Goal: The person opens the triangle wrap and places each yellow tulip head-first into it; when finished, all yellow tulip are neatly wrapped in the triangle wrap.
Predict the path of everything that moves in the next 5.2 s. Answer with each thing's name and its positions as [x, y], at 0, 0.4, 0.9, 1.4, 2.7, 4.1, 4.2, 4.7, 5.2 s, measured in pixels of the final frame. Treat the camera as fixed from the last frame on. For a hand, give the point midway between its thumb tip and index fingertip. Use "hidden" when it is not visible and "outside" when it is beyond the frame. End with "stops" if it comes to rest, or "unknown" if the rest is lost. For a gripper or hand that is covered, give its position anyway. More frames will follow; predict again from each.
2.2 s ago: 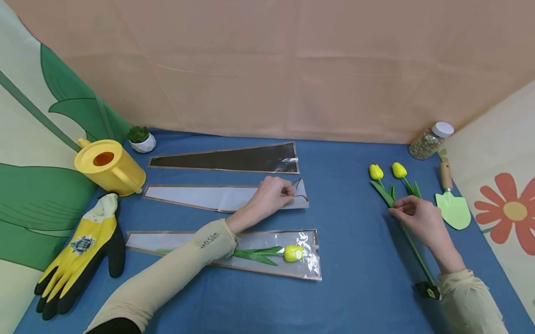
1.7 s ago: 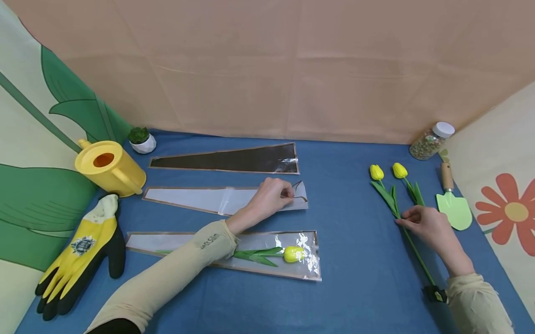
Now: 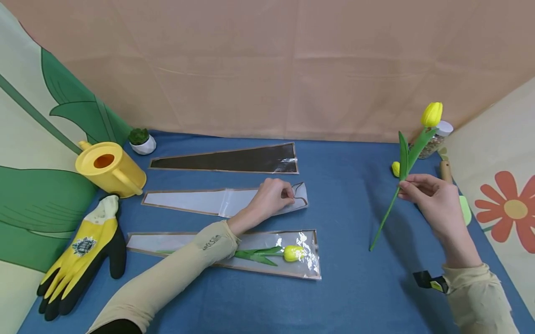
yellow tulip: [404, 178] [404, 176] [400, 180] [389, 181] [351, 187] [317, 191] [315, 192] [305, 191] [301, 190]
right hand: [397, 184] [393, 182] [387, 184] [373, 183] [339, 189] [309, 193] [307, 193] [298, 192] [294, 192]

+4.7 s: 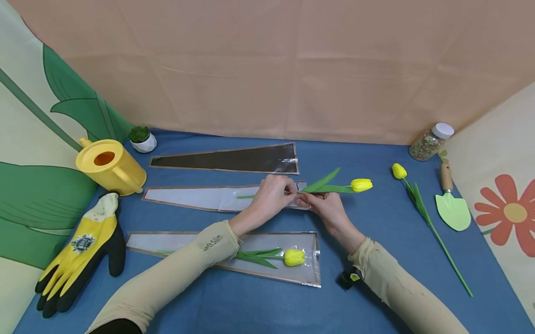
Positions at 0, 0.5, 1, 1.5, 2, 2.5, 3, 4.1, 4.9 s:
white triangle wrap: [227, 199] [226, 199] [226, 199] [225, 200] [224, 200] [224, 202] [221, 203] [217, 210] [219, 208]
right hand: [299, 192] [295, 192] [294, 192] [294, 192] [306, 194] [307, 194] [298, 190] [333, 187] [333, 190]

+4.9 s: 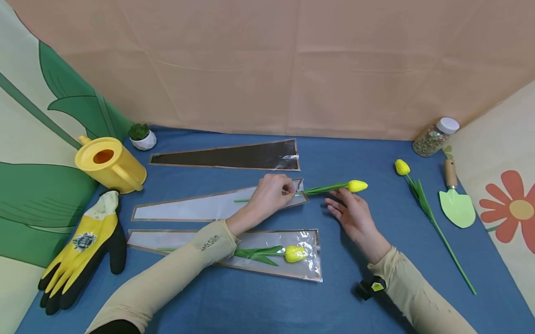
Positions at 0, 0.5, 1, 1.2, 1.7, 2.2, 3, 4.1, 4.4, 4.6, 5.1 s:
yellow tulip: [303, 193] [293, 193] [291, 193] [288, 193] [275, 195] [268, 196] [266, 199] [245, 201] [240, 201] stops
left hand: [289, 195] [290, 194] [291, 193] [292, 193] [298, 194] [300, 194] [298, 197] [300, 201] [298, 200] [299, 200] [287, 174]
right hand: [335, 187] [328, 188] [324, 188] [321, 188] [308, 193] [304, 194] [315, 192] [307, 200] [305, 201] [305, 200] [316, 170]

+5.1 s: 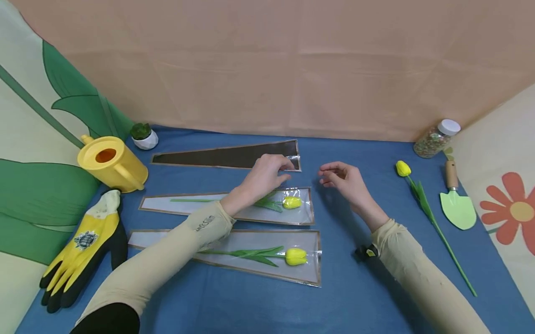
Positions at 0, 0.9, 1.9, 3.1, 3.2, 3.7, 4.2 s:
left hand: [289, 175] [283, 151] [286, 155] [285, 158] [285, 157] stops
right hand: [317, 171] [301, 152] [298, 150] [294, 150] [295, 150] [296, 150] [323, 153]

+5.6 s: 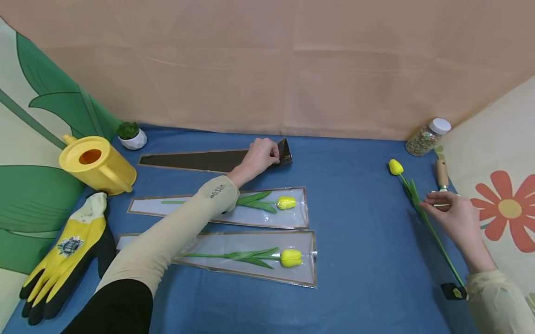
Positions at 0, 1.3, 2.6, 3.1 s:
yellow tulip: [424, 215] [420, 209] [404, 159] [379, 150]
right hand: [418, 201] [415, 212] [394, 159] [366, 151]

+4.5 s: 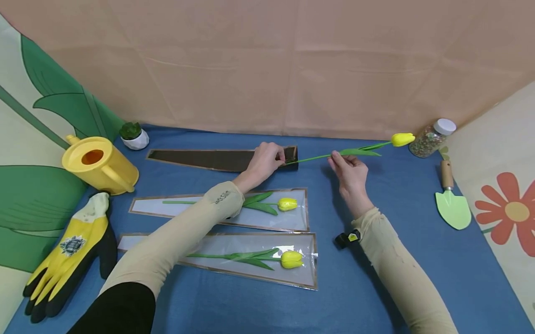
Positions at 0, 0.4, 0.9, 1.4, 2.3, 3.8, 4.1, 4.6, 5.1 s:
yellow tulip: [341, 153] [328, 157] [316, 158] [305, 159] [298, 157] [294, 165] stops
right hand: [333, 153] [321, 157] [310, 157] [300, 157] [294, 159] [313, 166] [332, 159] stops

